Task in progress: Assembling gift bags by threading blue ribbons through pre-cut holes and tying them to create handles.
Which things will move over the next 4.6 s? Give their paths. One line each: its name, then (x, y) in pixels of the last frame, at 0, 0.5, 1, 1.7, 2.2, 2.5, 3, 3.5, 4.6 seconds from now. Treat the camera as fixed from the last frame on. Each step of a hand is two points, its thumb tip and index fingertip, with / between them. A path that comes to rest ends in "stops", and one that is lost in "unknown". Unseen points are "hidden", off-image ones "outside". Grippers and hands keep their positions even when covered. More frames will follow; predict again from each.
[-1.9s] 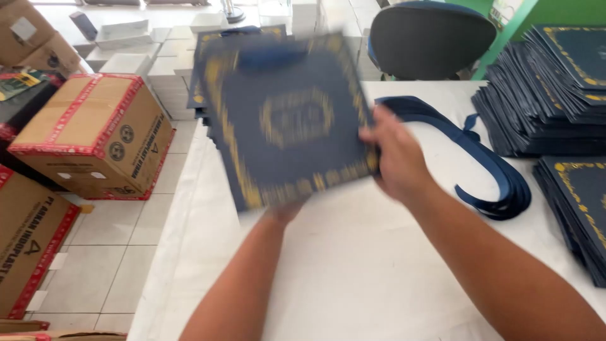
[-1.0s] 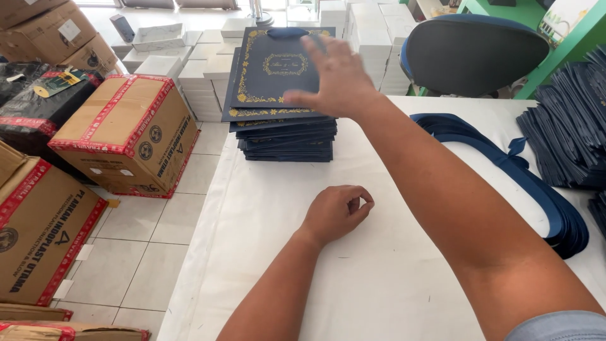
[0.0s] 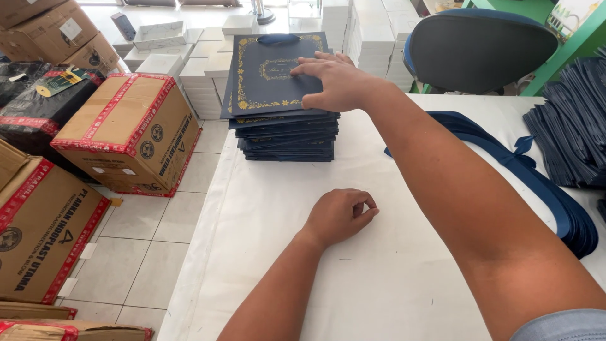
navy gift bag with gold print and ribbon handle: (280, 70) (280, 69) (281, 72) (289, 32) (301, 16) (273, 22) (277, 64) (280, 63) (288, 69)
left hand: (370, 210)/(371, 216) (372, 210)/(371, 215) (372, 211)/(372, 216) (373, 212)/(372, 218) (373, 212)/(372, 218) (374, 214)/(372, 219) (255, 128)/(248, 133) (239, 71)/(245, 67) (359, 230)/(357, 196)
right hand: (304, 102)/(290, 74) (300, 103)/(292, 65) (302, 126)/(297, 72) (336, 56)/(311, 46) (343, 38)/(321, 19) (328, 63)/(300, 32) (321, 32)/(333, 10) (318, 62)/(334, 46) (585, 261)/outside

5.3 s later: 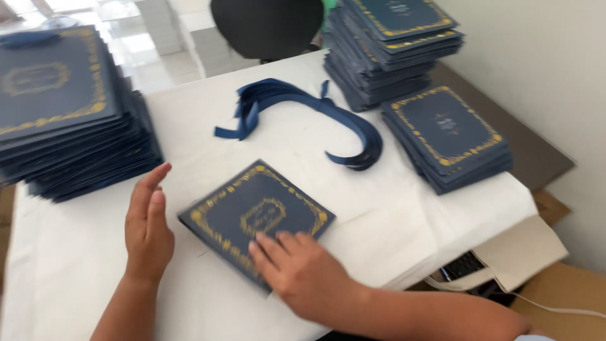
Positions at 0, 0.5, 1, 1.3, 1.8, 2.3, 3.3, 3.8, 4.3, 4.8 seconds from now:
navy gift bag with gold print: (259, 221) (250, 236) (251, 244) stops
blue satin ribbon strip: hidden hidden hidden (329, 106) (358, 67) (239, 215) (281, 182) (284, 177) stops
left hand: (157, 192)/(166, 167) (263, 254)/(238, 199) (259, 272)/(249, 209) (257, 274)/(248, 210) (253, 269)/(247, 204) (237, 246)/(218, 238) (214, 212)/(215, 207) (217, 214)/(223, 210) (208, 207)/(213, 200) (218, 210)/(214, 198)
right hand: (276, 272)/(253, 245) (331, 144)/(338, 145) (333, 111)/(348, 139) (329, 117)/(337, 109) (387, 62)/(386, 65) (250, 203)/(259, 212) (222, 213)/(217, 197) (225, 204)/(221, 207) (226, 203)/(222, 201) (228, 202)/(224, 201)

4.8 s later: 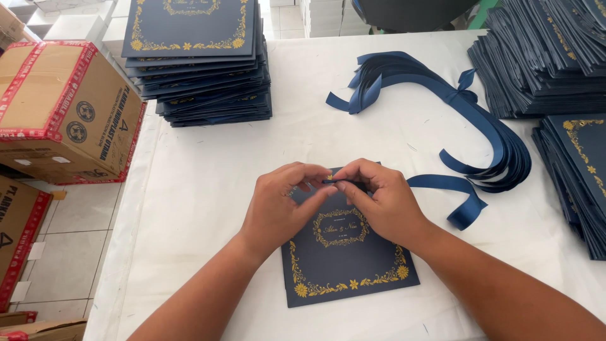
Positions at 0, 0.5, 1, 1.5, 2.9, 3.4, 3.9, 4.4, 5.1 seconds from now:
navy gift bag with gold print: (341, 228) (341, 228) (341, 228) (341, 228) (342, 229) (337, 253) (346, 260) (351, 260) (360, 257)
left hand: (332, 189)/(331, 175) (330, 185)/(331, 180) (331, 188)/(334, 183) (331, 191)/(331, 185) (336, 201)/(330, 162) (316, 216)/(310, 200) (311, 205)/(327, 188) (328, 204)/(328, 179) (328, 199)/(329, 175)
right hand: (340, 183)/(335, 180) (339, 184)/(337, 186) (337, 186)/(335, 186) (335, 190)/(334, 193) (350, 174)/(350, 177) (345, 178)/(344, 180) (336, 193)/(341, 195) stops

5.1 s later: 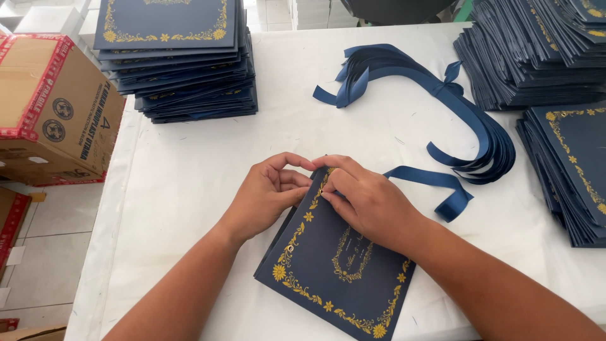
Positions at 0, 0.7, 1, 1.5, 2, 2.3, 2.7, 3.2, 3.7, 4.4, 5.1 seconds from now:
navy gift bag with gold print: (350, 254) (334, 266) (334, 268) (332, 269) (331, 270) (324, 272) (326, 270) (329, 268) (330, 272) stops
blue satin ribbon strip: (409, 173) (412, 176) (411, 178) (332, 199) (352, 210) (312, 147) (251, 158) (225, 184) (230, 143) (362, 196) (343, 195)
left hand: (317, 195)/(317, 171) (315, 200)/(318, 178) (310, 192)/(312, 174) (262, 165)/(265, 144) (336, 224)/(333, 207) (306, 166)/(301, 168) (168, 116)/(168, 99) (160, 128)/(159, 118) (191, 134)/(175, 85) (333, 213)/(344, 203) (325, 186)/(321, 184)
right hand: (326, 193)/(330, 194) (321, 206)/(335, 182) (321, 212)/(321, 179) (324, 215)/(324, 184) (344, 210)/(335, 176) (322, 266)/(330, 250) (306, 232)/(297, 201) (313, 209)/(312, 200) (303, 206)/(299, 180) (368, 159)/(359, 159) (327, 195)/(333, 184)

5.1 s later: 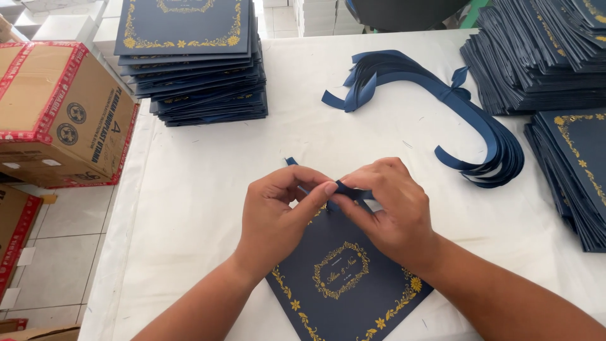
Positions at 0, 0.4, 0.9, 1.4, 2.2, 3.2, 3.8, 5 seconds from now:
blue satin ribbon strip: (352, 194) (349, 189) (348, 196) (341, 198) (345, 191) (336, 202) (344, 200) (373, 201)
left hand: (335, 185)/(331, 183) (329, 185)/(324, 171) (338, 196)/(332, 166) (315, 182)/(327, 166) (331, 187)/(327, 172) (326, 201)/(327, 196) (329, 198)/(329, 189) (285, 210)/(301, 223)
right hand: (336, 194)/(343, 184) (343, 187)/(345, 166) (341, 191)/(342, 185) (346, 178)/(342, 181) (337, 183)/(337, 180) (335, 184)/(324, 194) (335, 190)/(335, 193) (318, 230)/(323, 235)

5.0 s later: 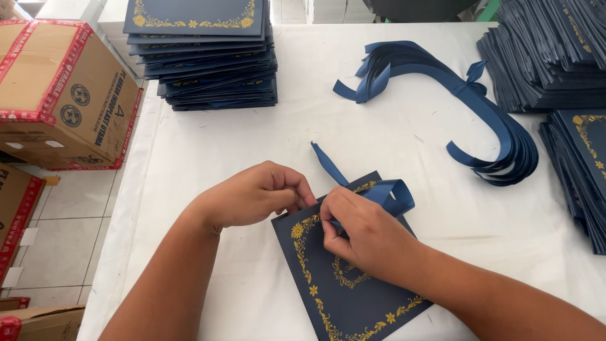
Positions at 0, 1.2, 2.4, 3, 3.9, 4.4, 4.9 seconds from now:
navy gift bag with gold print: (355, 260) (359, 260) (355, 274) (351, 274) (341, 275) stops
blue satin ribbon strip: (386, 194) (402, 195) (336, 220) (332, 214) (331, 217) (331, 213) (336, 211)
left hand: (295, 199)/(311, 213) (304, 206)/(318, 210) (283, 196)/(278, 198) (294, 193)/(278, 204) (309, 153)/(291, 150) (300, 128)/(298, 125) (328, 116)/(328, 126)
right hand: (329, 221)/(333, 227) (319, 217)/(312, 190) (344, 171)/(347, 170) (348, 184)/(357, 190) (338, 149)/(344, 144) (321, 143)/(319, 139) (325, 121)/(330, 134)

